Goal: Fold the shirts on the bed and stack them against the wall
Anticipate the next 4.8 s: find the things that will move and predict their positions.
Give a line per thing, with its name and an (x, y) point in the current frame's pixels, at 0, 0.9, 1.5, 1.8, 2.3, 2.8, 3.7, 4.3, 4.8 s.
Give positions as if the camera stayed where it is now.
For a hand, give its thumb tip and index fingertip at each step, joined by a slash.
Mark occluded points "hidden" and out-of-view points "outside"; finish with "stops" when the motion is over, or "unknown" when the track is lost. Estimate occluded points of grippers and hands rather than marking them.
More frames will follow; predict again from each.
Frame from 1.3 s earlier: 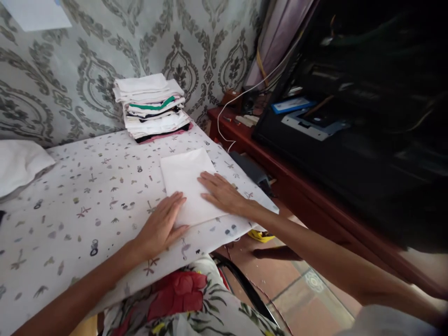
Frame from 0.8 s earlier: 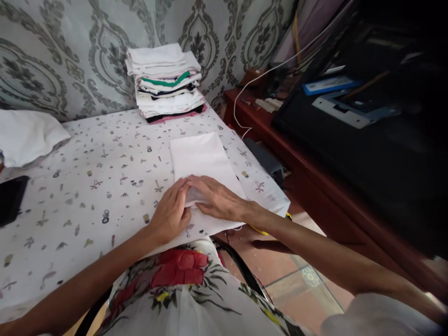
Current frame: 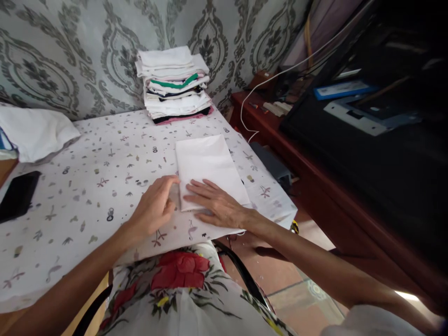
folded white shirt: (210, 172) (210, 179) (210, 180) (210, 176) (185, 178) (169, 188) (171, 185) (166, 144) (167, 53)
left hand: (169, 203)/(182, 186) (187, 140)/(185, 138) (173, 147)/(171, 146) (189, 176)/(186, 180) (151, 171)/(152, 172) (170, 170)/(169, 156) (134, 178)/(129, 180) (132, 145)/(138, 138) (147, 62)/(143, 56)
right hand: (196, 217)/(185, 200) (204, 148)/(203, 141) (207, 146)/(204, 138) (208, 148)/(206, 141) (206, 154)/(208, 154) (162, 160)/(162, 150) (194, 160)/(200, 160) (196, 119)/(193, 121) unknown

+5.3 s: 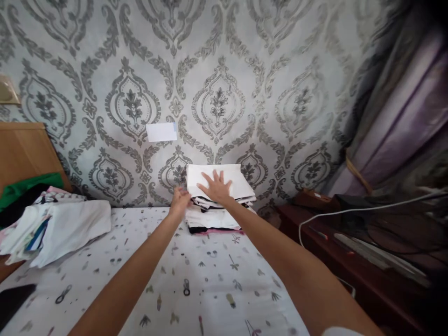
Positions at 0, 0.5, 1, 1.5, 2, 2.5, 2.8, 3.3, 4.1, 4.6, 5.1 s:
green polo shirt: (29, 187) (29, 187) (29, 187) (46, 187) (92, 186) (93, 181) (87, 181) (124, 305) outside outside outside
loose pile of mostly white clothes: (56, 227) (56, 227) (46, 224) (62, 221) (82, 221) (70, 229) stops
left hand: (190, 195)/(184, 188) (100, 245)/(108, 236) (63, 233)/(76, 223) (61, 204)/(48, 197) (107, 205)/(108, 200) (64, 192)/(69, 190) (60, 139)/(63, 148) (91, 194)/(92, 202) (131, 318)/(156, 279) (116, 321)/(103, 320) (52, 333)/(60, 312)
right hand: (196, 183)/(201, 172) (196, 182)/(199, 172) (160, 276)/(155, 274) (173, 326)/(168, 322) (168, 333)/(166, 329) (166, 332)/(162, 333) (169, 330)/(170, 296) outside unknown

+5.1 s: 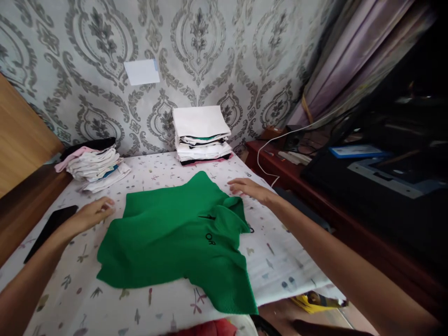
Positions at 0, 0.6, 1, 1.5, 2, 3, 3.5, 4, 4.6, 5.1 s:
green polo shirt: (181, 235) (177, 227) (178, 234) (178, 233) (180, 231) (177, 227) (180, 225) (177, 232) (179, 235) (177, 241)
right hand: (229, 186)/(227, 188) (201, 159)/(206, 159) (207, 167)/(207, 169) (222, 193)/(216, 187) (226, 193)/(223, 190) (226, 279)/(212, 274) (228, 300)/(218, 291) (230, 291)/(225, 289) (239, 218)/(234, 207) (247, 220)/(239, 218)

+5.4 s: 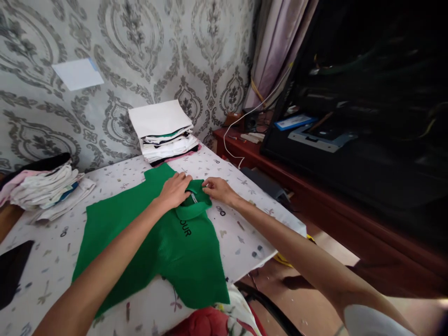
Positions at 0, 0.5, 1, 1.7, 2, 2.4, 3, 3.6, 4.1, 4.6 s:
left hand: (188, 190)/(190, 184) (175, 172)/(170, 175) (188, 181)/(186, 183) (190, 215)/(190, 217) (198, 218)/(200, 219) (182, 185)/(185, 183) (176, 180)/(178, 178) (179, 211)/(183, 196) (128, 199)/(130, 191) (99, 204)/(99, 204)
right hand: (205, 189)/(202, 188) (187, 192)/(194, 183) (187, 179)/(189, 180) (189, 175)/(191, 178) (191, 190)/(195, 183) (198, 187)/(196, 181) (195, 187)/(195, 181) (199, 188)/(196, 181) (166, 171)/(168, 167) (165, 169)/(164, 168)

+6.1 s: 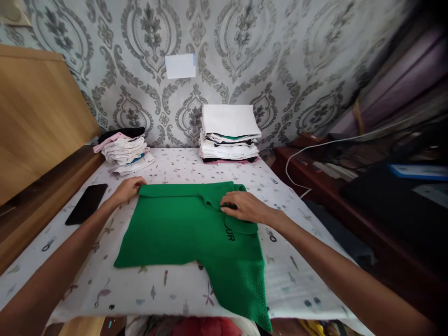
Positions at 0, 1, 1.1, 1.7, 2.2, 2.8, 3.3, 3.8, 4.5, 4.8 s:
green polo shirt: (193, 227) (192, 226) (192, 229) (193, 232) (194, 231) (197, 230) (196, 227) (194, 225) (190, 214) (191, 217)
left hand: (138, 187)/(144, 185) (181, 198)/(181, 184) (196, 202)/(199, 189) (209, 205)/(215, 199) (216, 190)/(216, 192) (215, 207)/(219, 194) (193, 231)/(194, 224) (143, 249)/(146, 252) (153, 230)/(153, 229) (145, 240)/(140, 237)
right hand: (223, 206)/(222, 207) (215, 200)/(212, 192) (219, 208)/(217, 193) (240, 200)/(237, 193) (230, 191)/(235, 196) (233, 197)/(238, 205) (244, 257)/(234, 240) (259, 299)/(239, 289) (245, 233)/(245, 220) (253, 237)/(251, 227)

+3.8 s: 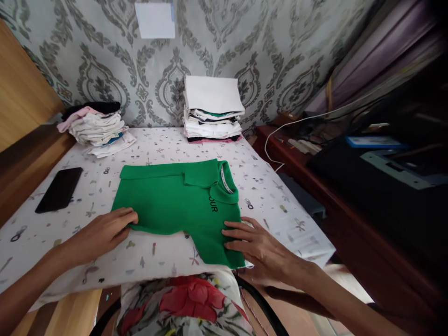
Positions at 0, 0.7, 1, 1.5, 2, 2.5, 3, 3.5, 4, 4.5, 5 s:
green polo shirt: (181, 201) (176, 191) (177, 193) (180, 192) (180, 192) (178, 189) (176, 188) (177, 189) (175, 188) (173, 188) (180, 185)
left hand: (129, 226)/(134, 229) (139, 209)/(140, 209) (131, 218)/(126, 217) (132, 204)/(128, 207) (120, 216)/(119, 217) (121, 203)/(121, 205) (150, 215)/(154, 195) (122, 206)/(117, 205) (123, 199)/(122, 198) (122, 198)/(121, 197) (145, 208)/(143, 187)
right hand: (238, 253)/(222, 248) (227, 203)/(228, 192) (234, 206)/(233, 197) (232, 205)/(232, 198) (208, 185)/(207, 184) (212, 173)/(210, 174) (181, 203)/(171, 190) (185, 196)/(183, 198) (207, 172)/(202, 171) (206, 171)/(203, 174) (183, 196)/(178, 182)

